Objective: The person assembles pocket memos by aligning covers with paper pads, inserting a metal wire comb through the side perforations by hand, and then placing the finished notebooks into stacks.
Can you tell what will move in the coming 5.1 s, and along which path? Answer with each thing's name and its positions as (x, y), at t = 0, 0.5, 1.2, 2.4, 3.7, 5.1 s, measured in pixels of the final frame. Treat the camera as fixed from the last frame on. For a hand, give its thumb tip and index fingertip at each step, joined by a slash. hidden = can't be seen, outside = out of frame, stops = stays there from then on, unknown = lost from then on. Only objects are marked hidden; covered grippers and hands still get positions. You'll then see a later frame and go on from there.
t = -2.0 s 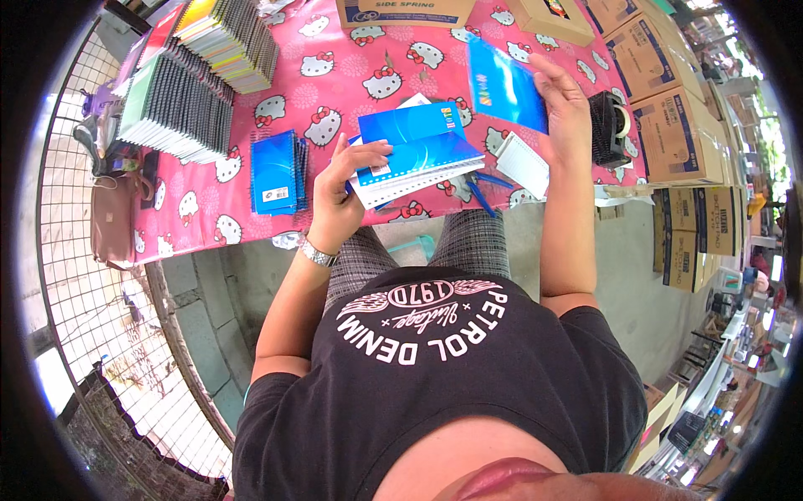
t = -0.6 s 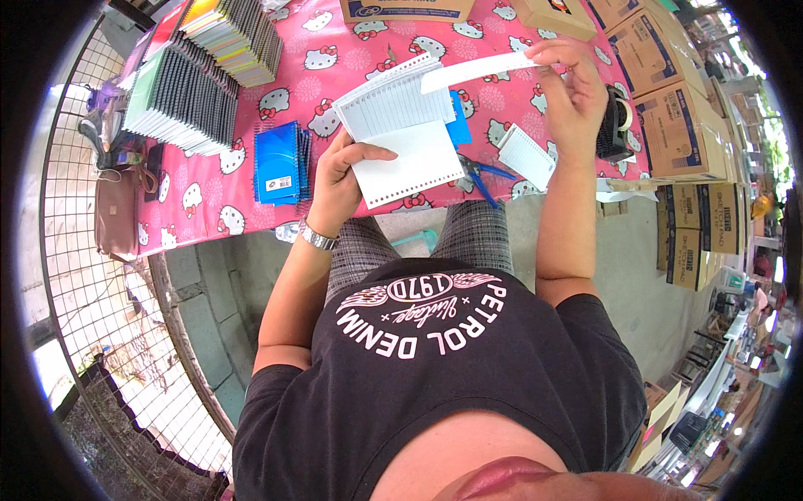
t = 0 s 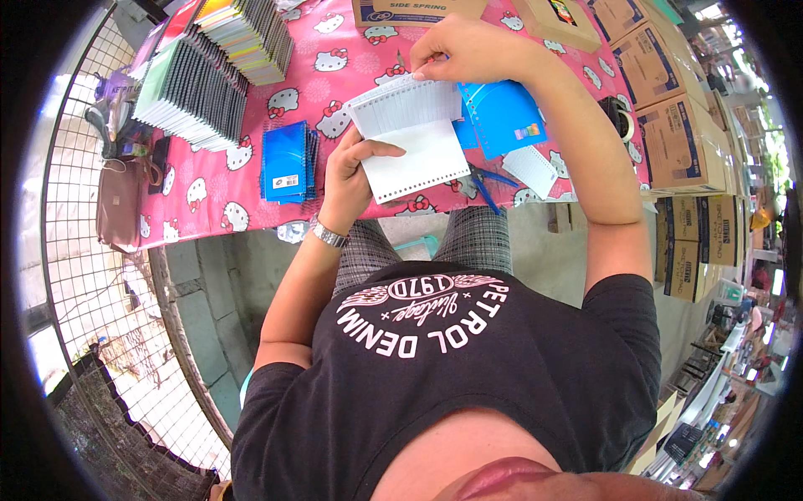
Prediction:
blue-covered pocket memo: (504, 116) (510, 140) (467, 129) (457, 117) (277, 121) (481, 76)
blue-covered pocket memo with lined pages: (408, 135) (409, 131) (411, 137) (409, 154) (413, 133) (430, 135)
left hand: (391, 160)/(402, 153) (387, 160)/(403, 152) (390, 160)/(393, 126) (390, 164)/(396, 139) (296, 152)/(305, 125) (374, 116)/(375, 86)
right hand: (420, 77)/(426, 72) (497, 53)/(500, 52) (431, 33)/(418, 41) (442, 136)/(415, 117) (424, 143)/(440, 125) (509, 98)/(498, 82)

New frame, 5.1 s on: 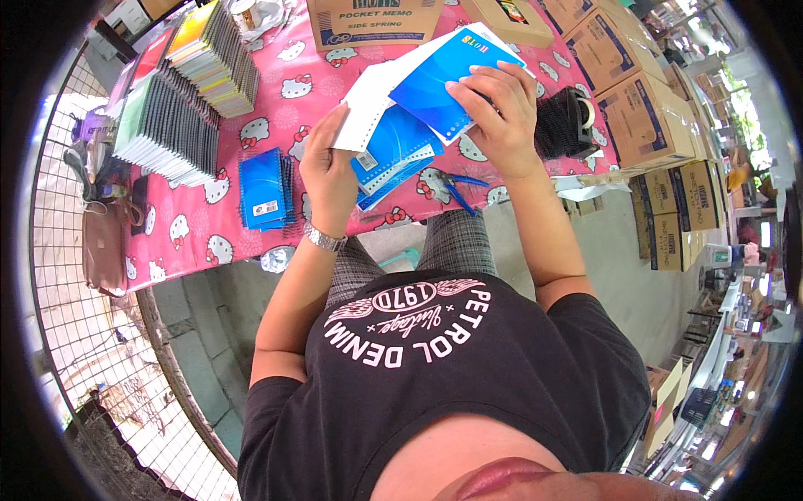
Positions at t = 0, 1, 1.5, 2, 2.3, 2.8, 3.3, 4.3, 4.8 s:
blue-covered pocket memo: (439, 83) (383, 114) (382, 119) (386, 123) (387, 124) (379, 127) (385, 124) (390, 121) (403, 119)
left hand: (343, 133)/(342, 105) (369, 136)/(364, 118) (361, 130)/(345, 103) (357, 133)/(350, 91) (359, 130)/(350, 90) (356, 132)/(349, 98) (394, 113)/(396, 98) (407, 117)/(406, 101) (410, 125)/(407, 113)
right hand: (467, 100)/(455, 85) (411, 126)/(402, 101) (420, 112)/(396, 82) (420, 84)/(412, 79) (421, 90)/(414, 86) (391, 133)/(404, 105) (460, 104)/(463, 81) (452, 109)/(438, 97) (446, 120)/(431, 107)

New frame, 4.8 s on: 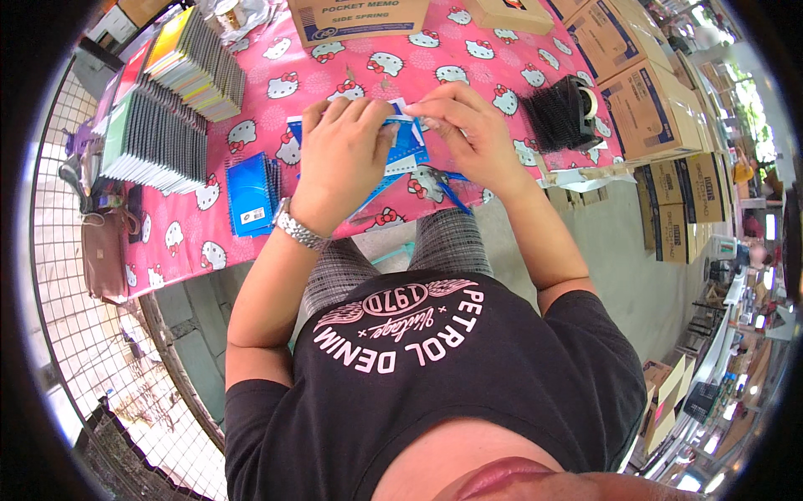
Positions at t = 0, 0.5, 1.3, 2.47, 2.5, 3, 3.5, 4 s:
black wire spiral coil: (437, 121) (435, 109) (446, 135) (475, 162) (475, 160) (461, 138) (421, 127) (417, 109)
dark green rubber pad: hidden hidden hidden (462, 146) (462, 140) (419, 101) (440, 85) (402, 90)
left hand: (391, 129)/(387, 116) (389, 129)/(383, 115) (403, 139)/(399, 125) (389, 144)/(376, 119) (392, 144)/(377, 118) (389, 132)/(371, 103) (370, 130)/(359, 103) (359, 118)/(348, 94)
right hand: (430, 121)/(412, 108) (428, 116)/(411, 101) (415, 98)/(402, 84) (458, 150)/(455, 132) (458, 142)/(455, 126) (451, 90)/(410, 92) (424, 88)/(387, 87) (410, 89)/(406, 84)

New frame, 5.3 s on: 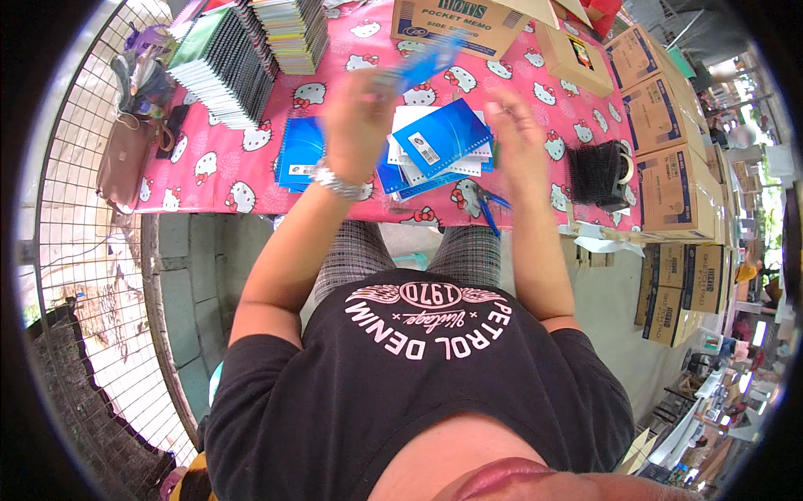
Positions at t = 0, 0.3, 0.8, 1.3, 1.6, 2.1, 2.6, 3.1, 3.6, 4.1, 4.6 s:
blue-covered pocket memo: (420, 65) (314, 144) stops
blue-covered pocket memo with lined pages: (442, 137) (442, 137) (438, 144) (444, 125) (432, 116) (438, 123) (445, 126) (442, 125) (440, 129) (444, 129) (454, 127)
black wire spiral coil: hidden hidden (582, 168) (545, 159) (479, 143) (501, 143) (519, 127) (519, 132) (514, 141) (519, 149) (540, 166)
left hand: (384, 99)/(382, 82) (287, 159)/(277, 150) (446, 179)/(458, 159) (467, 130)/(473, 112) (470, 128)/(476, 107) (443, 109)/(450, 89) (454, 126)/(460, 101) (472, 119)/(467, 101) (469, 135)/(461, 107) (465, 128)/(473, 107) (484, 143)/(482, 125)
right hand: (493, 113)/(493, 102) (564, 174)/(574, 170) (585, 168)/(584, 156) (560, 149)/(553, 135) (496, 150)/(485, 127) (480, 146)/(504, 110) (527, 124)/(521, 99) (514, 131)/(511, 104) (499, 140)/(497, 114) (503, 141)/(500, 118) (500, 140)/(510, 132)

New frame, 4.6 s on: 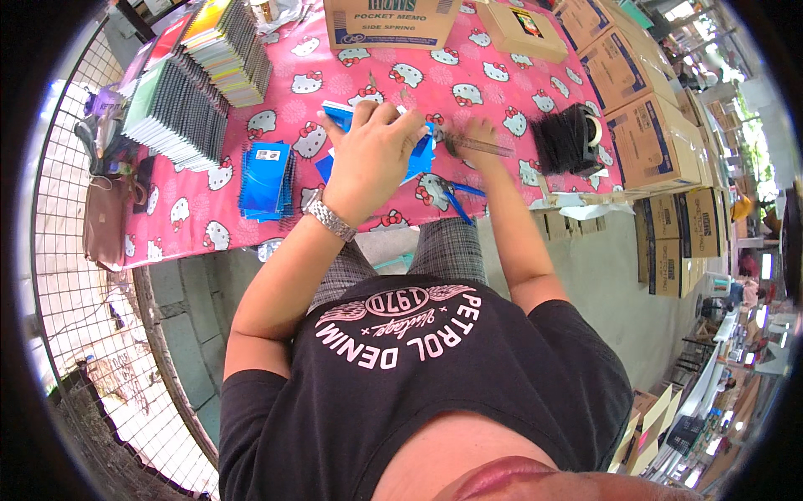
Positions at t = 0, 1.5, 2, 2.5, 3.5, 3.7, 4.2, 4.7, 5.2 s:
blue-covered pocket memo with lined pages: (386, 130) (395, 126) (400, 131) (403, 138) (407, 122) (401, 123) (369, 103) (304, 90) (270, 182)
black wire spiral coil: (477, 145) (469, 145) (454, 135) (450, 135) (415, 104) (403, 106) (368, 97) hidden hidden
dark green rubber pad: (457, 144) (432, 110) (427, 96) (411, 100) (458, 144) (438, 141) stops
left hand: (414, 139)/(408, 122) (409, 133)/(398, 107) (381, 123)/(374, 102) (382, 126)/(374, 107) (377, 111)/(366, 105) (370, 110)/(358, 111) (356, 116)/(353, 109) (282, 110)/(286, 91) (317, 129)/(311, 108)
right hand: (445, 129)/(454, 117) (469, 107)/(425, 90) (466, 95)/(420, 80) (428, 114)/(397, 98) (463, 115)/(476, 101) (459, 96)/(483, 66) (369, 114)/(375, 103) (395, 102)/(395, 95) (525, 151)/(531, 145)

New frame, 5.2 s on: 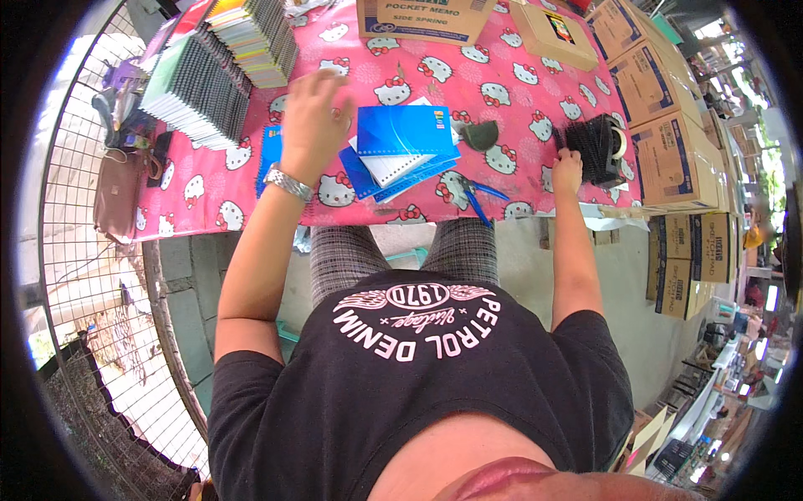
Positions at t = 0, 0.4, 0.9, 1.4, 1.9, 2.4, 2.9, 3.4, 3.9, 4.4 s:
black wire spiral coil: hidden hidden (502, 126) (481, 130) (470, 125) (469, 133) (469, 139) (469, 137) (469, 140) (490, 158)
dark green rubber pad: (481, 134) (481, 134) (481, 134) (481, 134) (481, 134) (481, 134) (481, 134) (481, 134) (481, 134) (492, 94)
left hand: (349, 111)/(346, 89) (409, 178)/(413, 157) (410, 180)/(415, 153) (402, 125)/(406, 102) (431, 140)/(432, 118) (446, 142)/(437, 121) (448, 146)/(439, 127) (445, 141)/(438, 123) (446, 148)/(447, 127) (432, 148)/(416, 120)
right hand: (554, 159)/(561, 154) (568, 151)/(569, 137) (497, 140)/(491, 127) (493, 140)/(484, 112) (471, 131)/(459, 102) (480, 144)/(457, 116) (480, 147)/(457, 121) (478, 142)/(460, 116) (469, 139)/(463, 117) (478, 118)/(458, 99)

